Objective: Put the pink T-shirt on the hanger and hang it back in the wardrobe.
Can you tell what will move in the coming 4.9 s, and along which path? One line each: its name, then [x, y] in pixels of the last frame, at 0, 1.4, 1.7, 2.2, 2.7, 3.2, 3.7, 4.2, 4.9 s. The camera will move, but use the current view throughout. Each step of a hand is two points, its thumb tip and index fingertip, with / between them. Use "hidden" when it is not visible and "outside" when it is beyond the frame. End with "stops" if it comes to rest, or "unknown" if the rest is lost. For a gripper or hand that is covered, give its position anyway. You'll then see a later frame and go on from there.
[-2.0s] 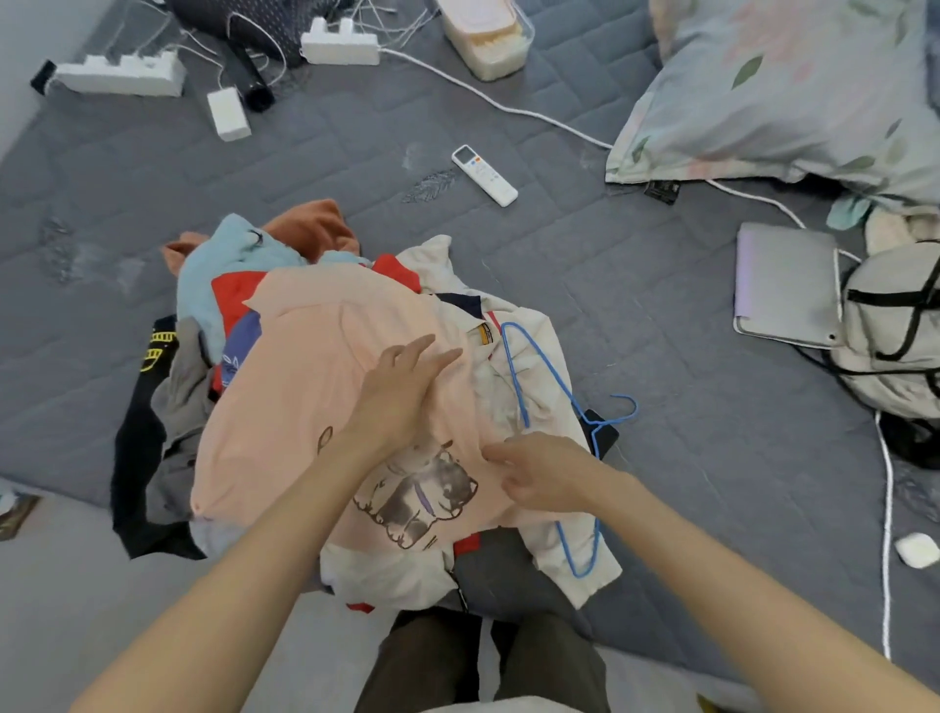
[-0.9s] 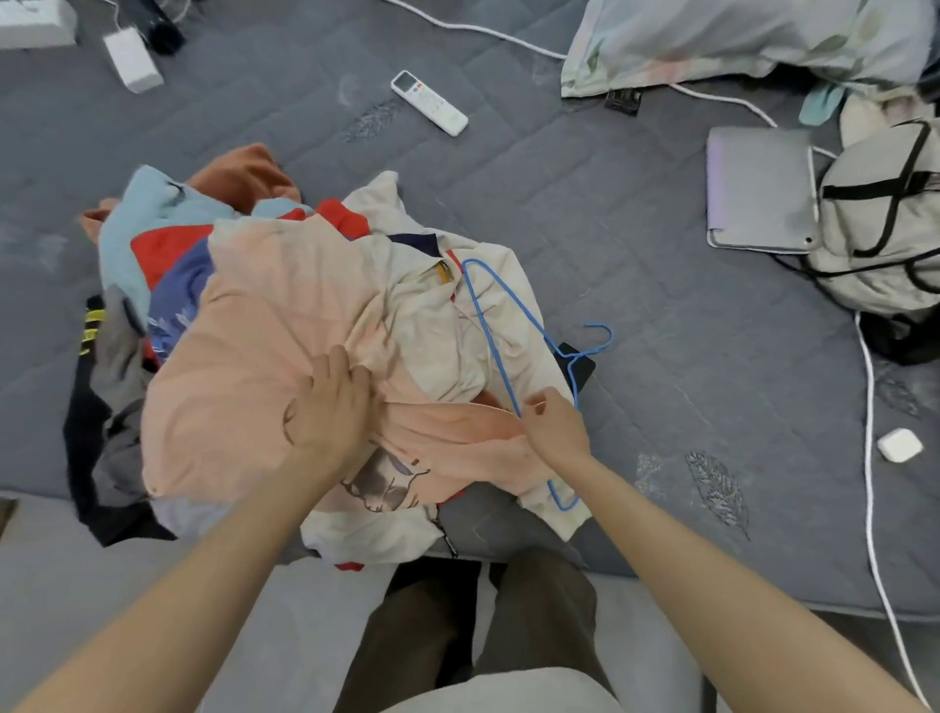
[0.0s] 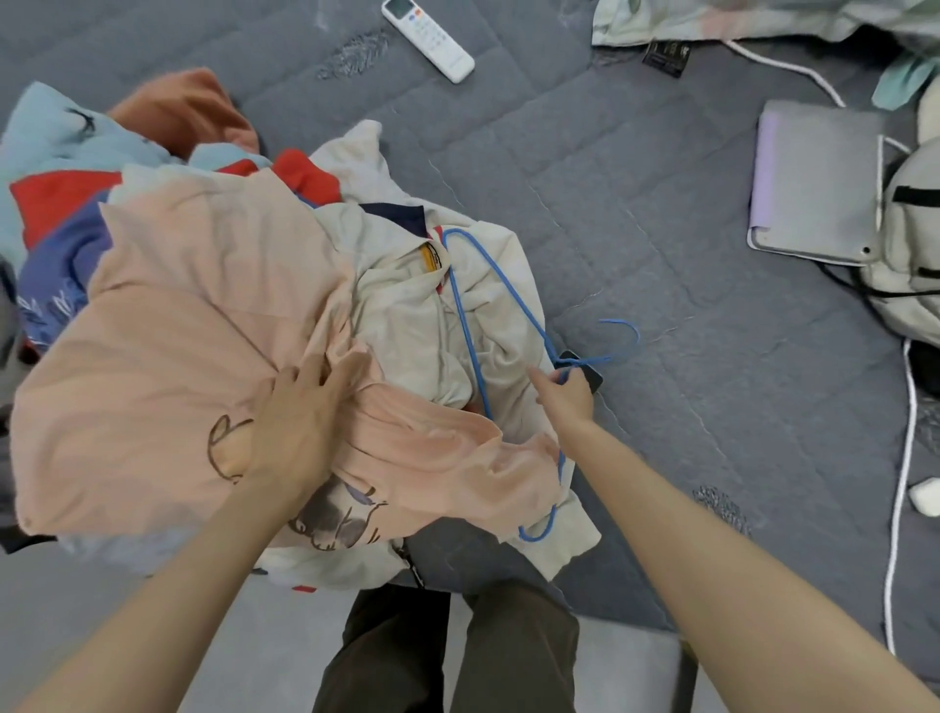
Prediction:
pink T-shirt with cartoon print: [242, 382] [217, 444] [182, 480] [59, 632] outside hidden hidden hidden hidden
blue wire hanger: [517, 360] [585, 583] [492, 540] [495, 547] [89, 591] outside hidden hidden hidden
left hand: [314, 411]/[350, 355] [301, 335]/[282, 346] [321, 373]/[311, 371] [53, 370]/[79, 279] unknown
right hand: [530, 368]/[548, 381] [643, 468]/[656, 553] [532, 445]/[522, 516] [426, 275]/[466, 495] unknown

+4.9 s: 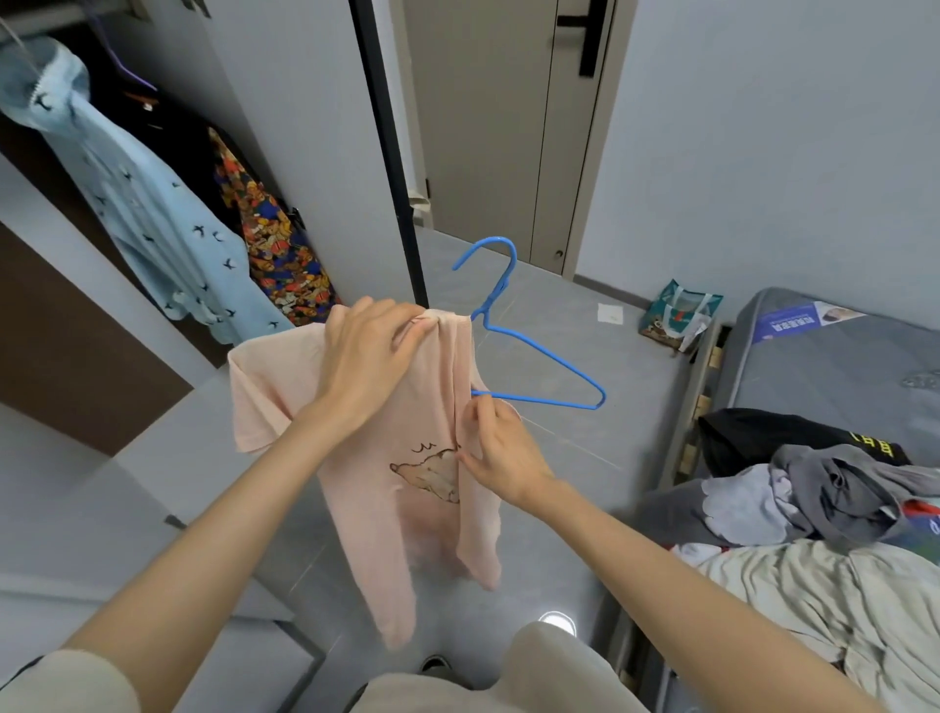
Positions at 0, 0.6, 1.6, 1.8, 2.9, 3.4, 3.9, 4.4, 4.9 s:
pink T-shirt with cartoon print: [404, 456] [431, 438] [411, 442] [417, 428] [374, 434] [401, 455] [404, 475] [347, 475] [275, 426]
blue wire hanger: [482, 353] [456, 374] [410, 318] [395, 307] [382, 323] [363, 317] [333, 340] [305, 356] [140, 289]
left hand: [423, 313]/[424, 316] [380, 356]/[388, 350] [361, 333]/[376, 325] [338, 321]/[353, 317] [370, 294]/[386, 296] [308, 316]/[310, 328] [313, 324]/[317, 341] [272, 324]/[279, 316] [114, 299]/[117, 264]
right hand: [468, 449]/[476, 427] [591, 449]/[583, 423] [482, 336]/[502, 336] [485, 321]/[508, 310] [529, 336]/[534, 353] [502, 317]/[494, 329] [539, 330]/[535, 347] [428, 359]/[439, 372] [247, 297]/[254, 313]

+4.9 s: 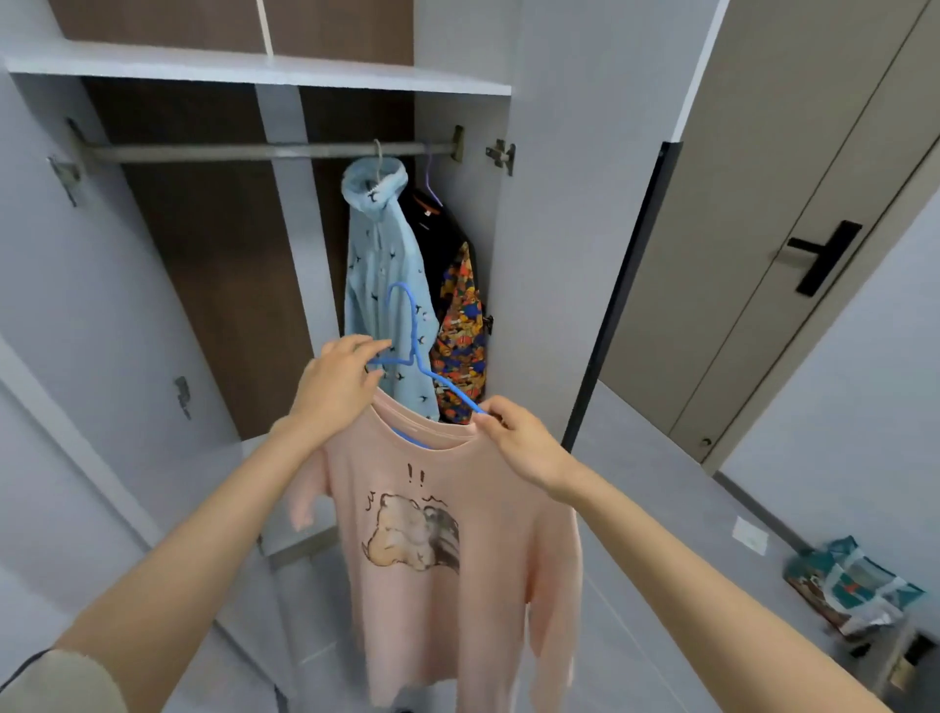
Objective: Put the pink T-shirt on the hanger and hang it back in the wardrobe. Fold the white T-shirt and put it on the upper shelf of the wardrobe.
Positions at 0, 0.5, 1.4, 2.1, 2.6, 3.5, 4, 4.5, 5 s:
pink T-shirt with cartoon print: [441, 537] [389, 393] [345, 303] [351, 297] [372, 448] stops
blue wire hanger: [419, 382] [341, 236] [330, 173] [334, 177] [326, 176] hidden hidden hidden hidden
left hand: [375, 366]/[388, 339] [307, 290]/[309, 269] [279, 178]/[271, 149] [291, 182]/[281, 153] [345, 238]/[346, 217] [705, 570]/[739, 547] outside outside outside
right hand: [476, 411]/[475, 427] [376, 274]/[372, 286] [341, 195]/[339, 206] [352, 206]/[350, 198] [406, 241]/[401, 238] [795, 708]/[801, 691] outside unknown

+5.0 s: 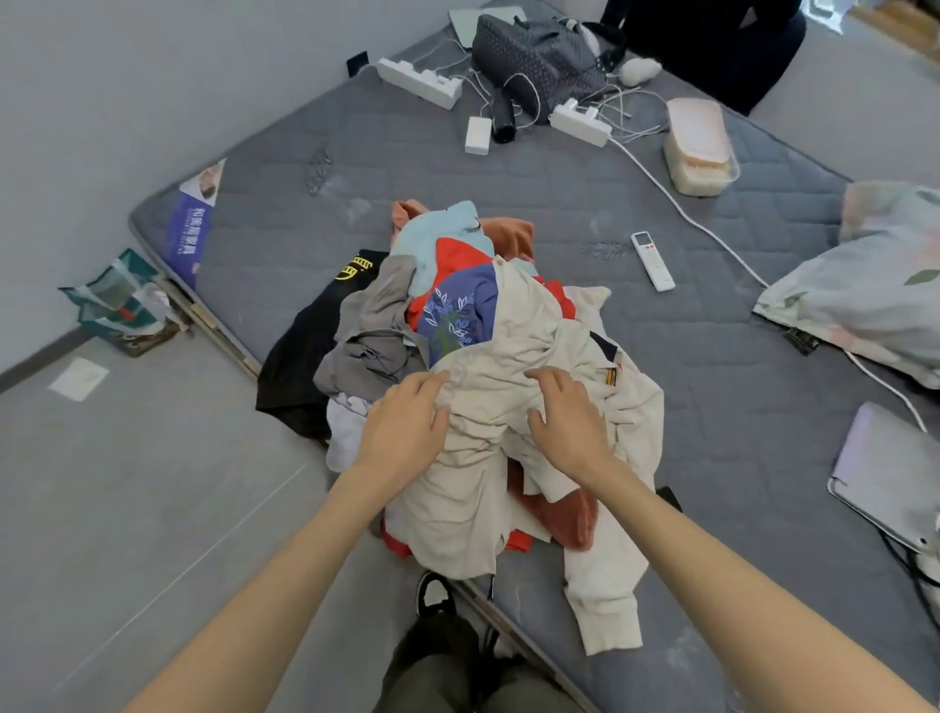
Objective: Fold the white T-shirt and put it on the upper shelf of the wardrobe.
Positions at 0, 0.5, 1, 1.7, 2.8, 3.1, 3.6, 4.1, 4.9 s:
white T-shirt with gray lettering: [482, 412] [475, 417] [456, 412] [496, 661] outside outside outside outside outside
left hand: [444, 402]/[445, 366] [403, 387]/[404, 357] [439, 441]/[430, 399] outside/[416, 709] outside outside outside unknown
right hand: [536, 408]/[529, 371] [497, 360]/[500, 354] [437, 382]/[458, 388] [519, 599]/[557, 584] outside outside outside outside outside

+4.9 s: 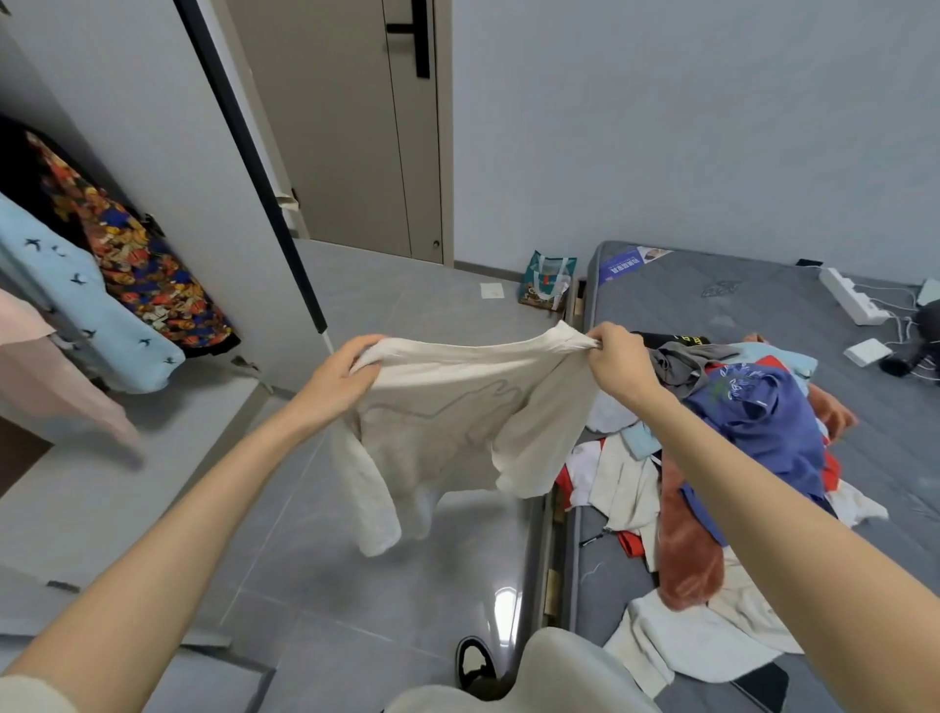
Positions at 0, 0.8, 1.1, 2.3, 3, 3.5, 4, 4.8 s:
white T-shirt with gray lettering: [448, 419] [468, 500] [454, 478] [488, 500] [639, 308] [781, 139] [738, 374] [737, 548]
left hand: [374, 365]/[392, 340] [368, 449]/[369, 463] [378, 468]/[405, 493] [383, 433]/[385, 423] [562, 173]/[571, 155] [650, 65]/[683, 41] [623, 363]/[644, 363] [654, 700]/[687, 675]
right hand: [602, 347]/[589, 346] [541, 352]/[538, 363] [563, 326]/[553, 337] [585, 454]/[620, 436] [837, 203]/[821, 192] outside [841, 427]/[865, 426] outside

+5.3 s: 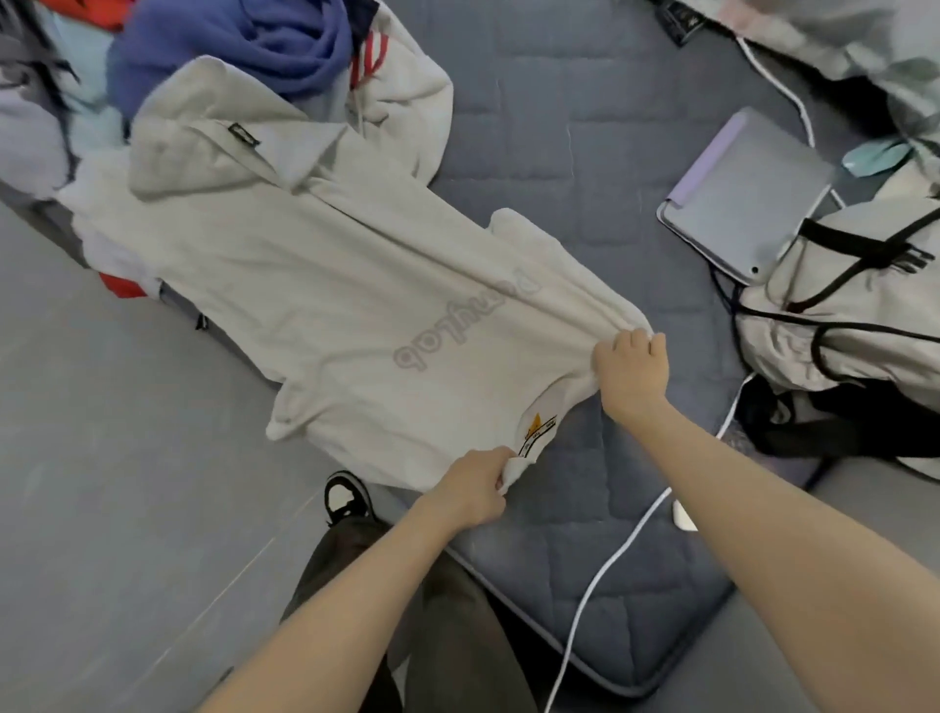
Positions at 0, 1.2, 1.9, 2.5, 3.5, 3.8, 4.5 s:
white T-shirt with gray lettering: [382, 294] [351, 289] [314, 309] [302, 331] [291, 344] [317, 292] [338, 283]
left hand: [497, 493]/[512, 467] [313, 438]/[287, 401] [234, 428]/[233, 450] [210, 443]/[230, 461] [236, 436]/[251, 448] [298, 380]/[316, 369] [281, 391]/[278, 396]
right hand: [616, 377]/[608, 355] [372, 477]/[388, 484] [327, 513]/[332, 512] [305, 511]/[315, 502] [341, 529]/[330, 521] [411, 480]/[417, 469] [398, 529]/[394, 533]

